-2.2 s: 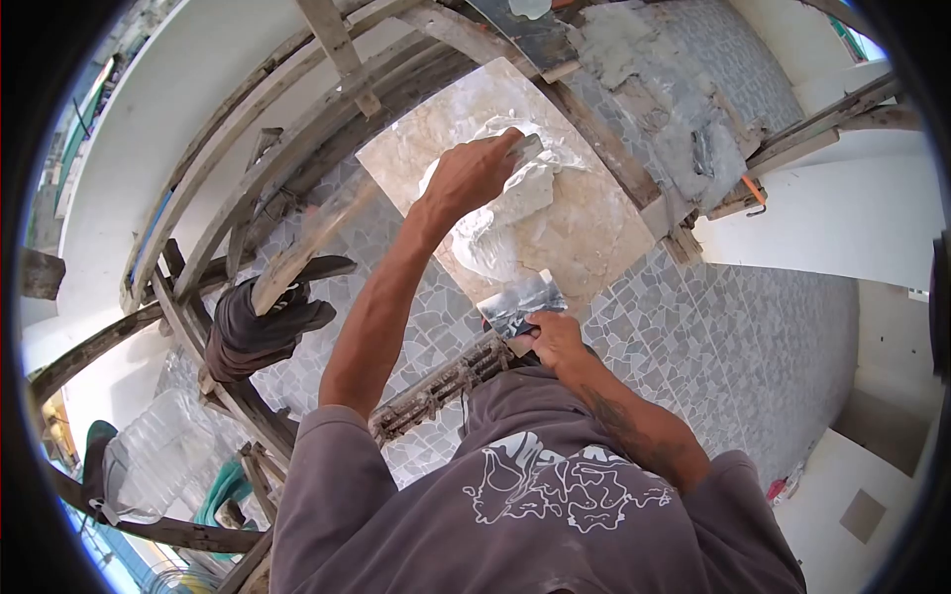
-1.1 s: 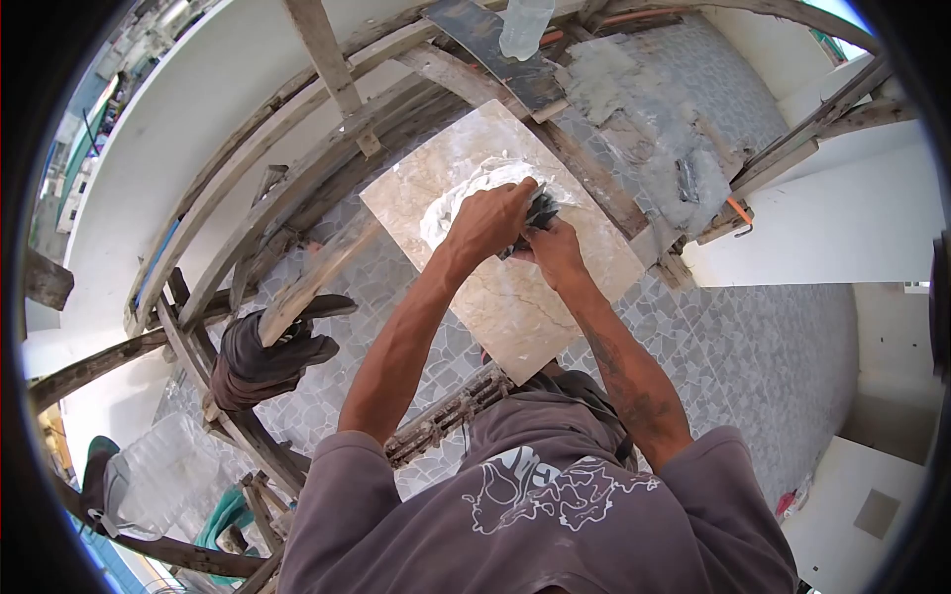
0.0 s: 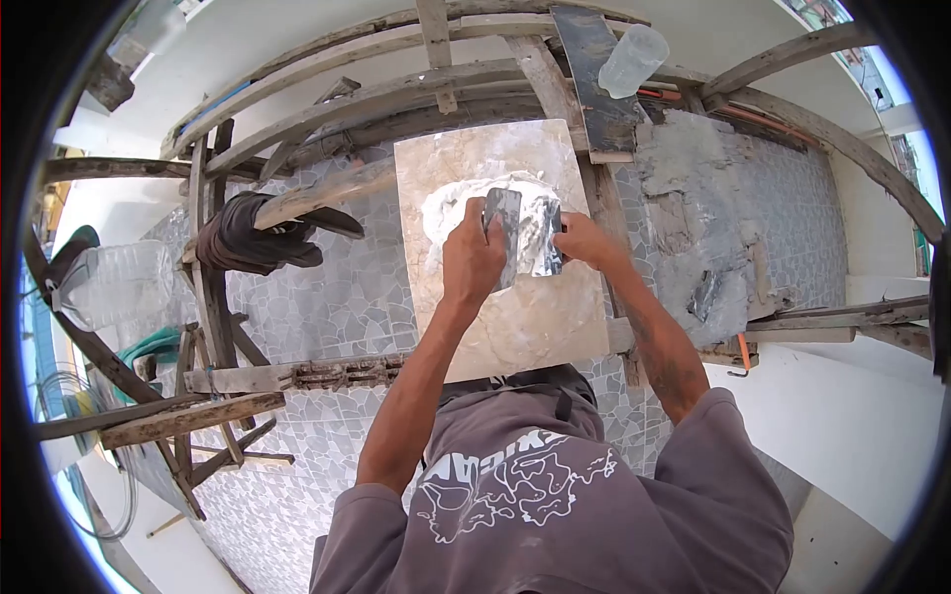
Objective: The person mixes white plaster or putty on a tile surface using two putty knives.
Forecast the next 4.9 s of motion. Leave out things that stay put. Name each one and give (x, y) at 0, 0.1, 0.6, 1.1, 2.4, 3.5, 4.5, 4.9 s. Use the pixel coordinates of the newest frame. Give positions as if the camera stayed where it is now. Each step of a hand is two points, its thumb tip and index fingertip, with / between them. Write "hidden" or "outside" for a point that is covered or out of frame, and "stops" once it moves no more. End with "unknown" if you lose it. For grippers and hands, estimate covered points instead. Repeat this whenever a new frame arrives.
light gray plaster-smeared putty knife: (502, 232) (529, 236) (501, 233) (496, 245) (511, 224) (475, 308) (464, 316) (465, 330)
dark steel putty knife: (541, 236) (549, 240) (595, 192) (551, 209) (529, 182) (428, 166) (481, 188) (468, 162)
mound of white plaster: (478, 217) (480, 216) (508, 215) (484, 220) (488, 210) (480, 228) (493, 241) (494, 226)
left hand: (498, 218)/(486, 207) (524, 223)/(513, 210) (495, 223)/(477, 212) (487, 229)/(472, 223) (490, 213)/(472, 216) (447, 309)/(443, 313) (434, 321)/(431, 320) (434, 336)/(434, 339)
right hand: (554, 239)/(545, 233) (550, 240)/(541, 235) (604, 186)/(600, 189) (555, 205)/(550, 205) (534, 178)/(525, 183) (427, 148)/(414, 153) (504, 166)/(484, 166) (471, 145)/(454, 144)

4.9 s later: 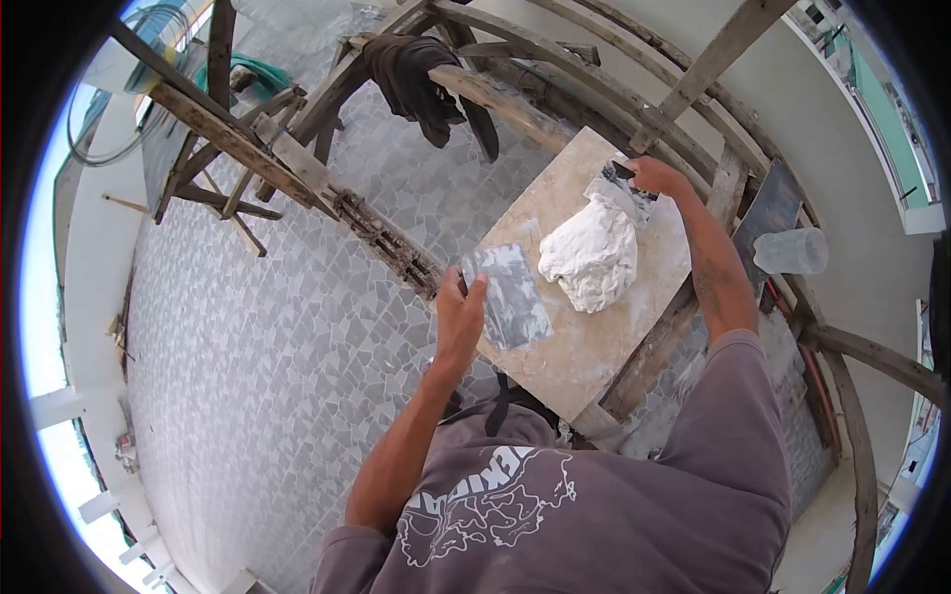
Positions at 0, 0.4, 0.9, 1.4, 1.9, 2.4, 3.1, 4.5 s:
light gray plaster-smeared putty knife: (507, 296) (515, 296) (521, 286) (575, 307) (588, 307) (577, 290) (570, 269) (518, 284)
dark steel putty knife: (621, 195) (600, 218) (586, 281) (637, 304) (615, 346) (637, 327) (595, 348) (621, 307)
left hand: (483, 275)/(479, 278) (492, 275)/(487, 274) (503, 262)/(497, 260) (560, 281)/(565, 280) (585, 278)/(593, 277) (564, 257)/(570, 252) (565, 238)/(561, 234) (509, 253)/(518, 250)
right hand: (636, 186)/(625, 173) (624, 230)/(609, 219) (602, 308)/(601, 289) (645, 343)/(652, 325) (628, 379)/(623, 357) (644, 363)/(646, 335) (602, 391)/(603, 363) (637, 318)/(631, 312)

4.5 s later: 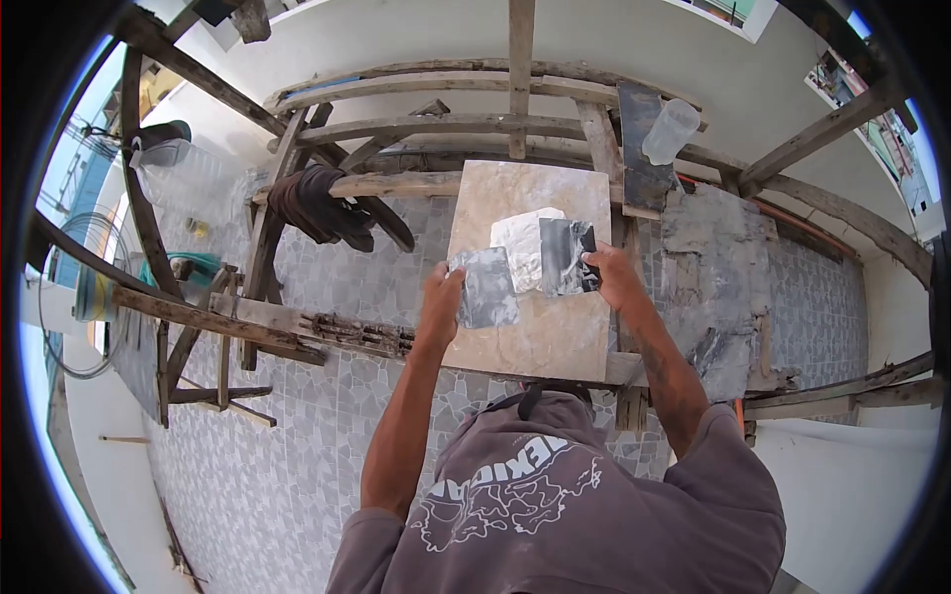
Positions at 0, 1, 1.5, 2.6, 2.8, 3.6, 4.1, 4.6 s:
light gray plaster-smeared putty knife: (483, 288) (484, 311) (489, 307) (478, 288) (494, 288) (489, 288) (496, 294) (488, 292)
dark steel putty knife: (568, 255) (554, 262) (556, 248) (585, 259) (575, 264) (560, 253) (501, 273) (534, 266)
left hand: (462, 268)/(468, 265) (459, 297)/(464, 291) (463, 297)/(473, 294) (454, 273)/(467, 271) (468, 275)/(484, 273) (460, 276)/(470, 270) (464, 280)/(476, 276) (458, 277)/(469, 271)
right hand: (584, 254)/(578, 254) (578, 270)/(567, 260) (566, 284)/(563, 268) (595, 295)/(592, 281) (578, 304)/(578, 286) (583, 284)/(583, 284) (538, 310)/(501, 269) (563, 298)/(530, 271)

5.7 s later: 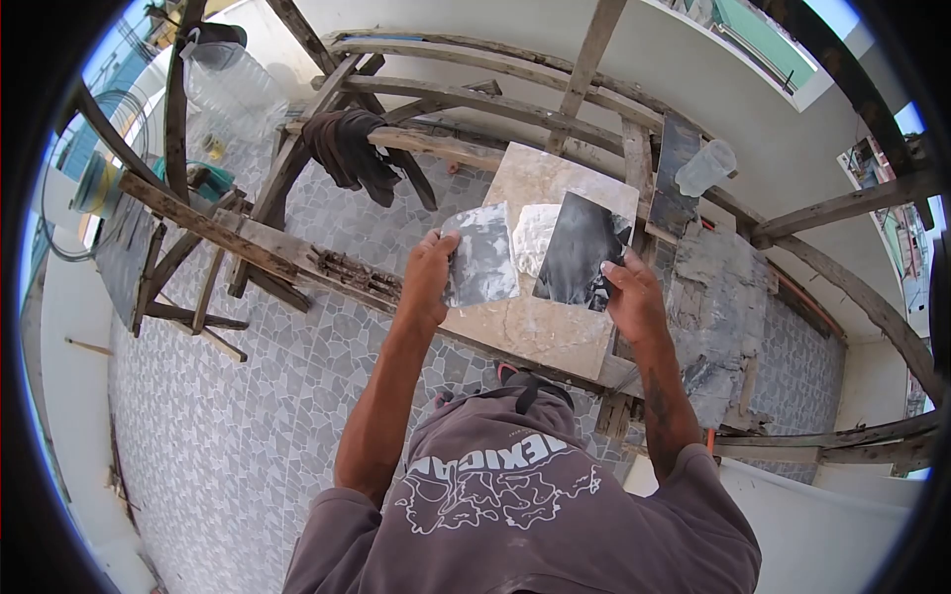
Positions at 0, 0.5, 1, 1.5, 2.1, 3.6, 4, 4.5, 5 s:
light gray plaster-smeared putty knife: (480, 255) (510, 257) (503, 261) (492, 259) (520, 279) (480, 288) (472, 252) (490, 250) (520, 262)
dark steel putty knife: (581, 252) (549, 236) (548, 237) (598, 230) (570, 246) (539, 288) (577, 300) (542, 307) (555, 268)
left hand: (456, 232)/(466, 231) (482, 235)/(491, 234) (477, 229)/(486, 228) (464, 234)/(473, 235) (495, 259)/(510, 260) (480, 251)/(491, 247) (453, 222)/(464, 221) (473, 226)/(473, 226) (502, 228)/(496, 229)
right hand: (607, 265)/(595, 240) (572, 267)/(559, 224) (572, 283)/(544, 239) (617, 249)/(618, 220) (575, 290)/(576, 250) (559, 285)/(546, 285) (601, 304)/(590, 299) (570, 338)/(556, 309) (580, 298)/(571, 273)

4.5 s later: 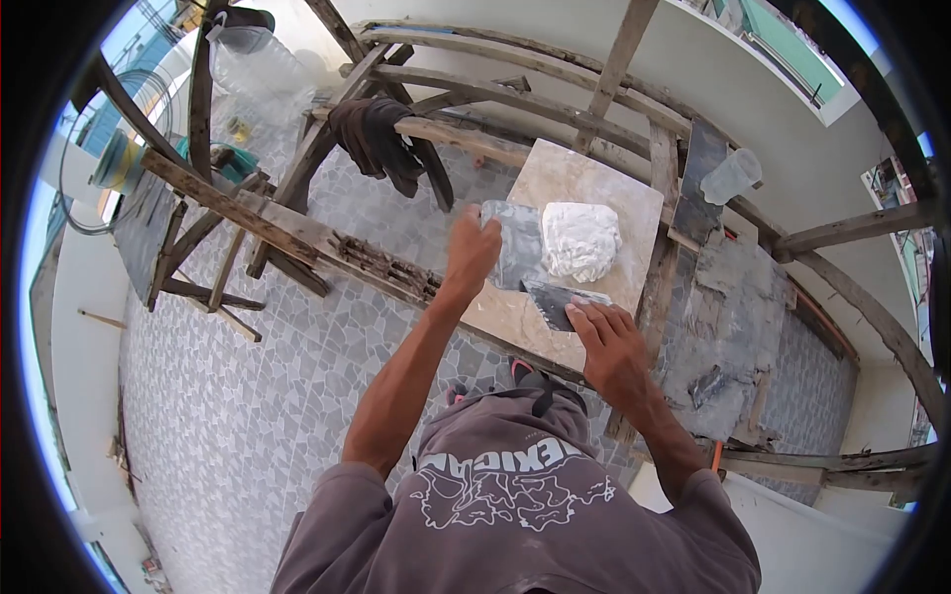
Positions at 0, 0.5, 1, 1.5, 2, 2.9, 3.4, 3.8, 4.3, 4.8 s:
light gray plaster-smeared putty knife: (513, 245) (541, 259) (542, 239) (585, 207) (555, 222) (504, 264) (505, 259) (431, 310) (245, 462) (194, 516)
dark steel putty knife: (562, 304) (577, 267) (596, 240) (618, 221) (656, 241) (624, 285) (635, 283) (612, 295) (326, 370) (168, 417)
beige square tile: (566, 257) (566, 257) (566, 257) (566, 257) (566, 257) (568, 255) (567, 256) (507, 276) (253, 412) (165, 458)
mound of white plaster: (580, 241) (580, 241) (592, 241) (594, 245) (594, 235) (575, 241) (576, 237) (517, 253) (246, 393) (162, 455)
left hand: (496, 219)/(496, 219) (526, 224)/(520, 224) (545, 218)/(540, 198) (578, 212)/(585, 199) (545, 215)/(541, 209) (486, 239)/(487, 248) (484, 238)/(483, 249) (400, 287)/(406, 299) (222, 458)/(232, 458) (181, 528)/(185, 522)
right hand: (587, 338)/(575, 307) (600, 299)/(592, 273) (615, 259)/(606, 244) (650, 240)/(637, 223) (676, 254)/(674, 241) (639, 298)/(635, 294) (653, 292)/(646, 288) (635, 304)/(628, 298) (334, 377)/(342, 358) (167, 409)/(167, 409)

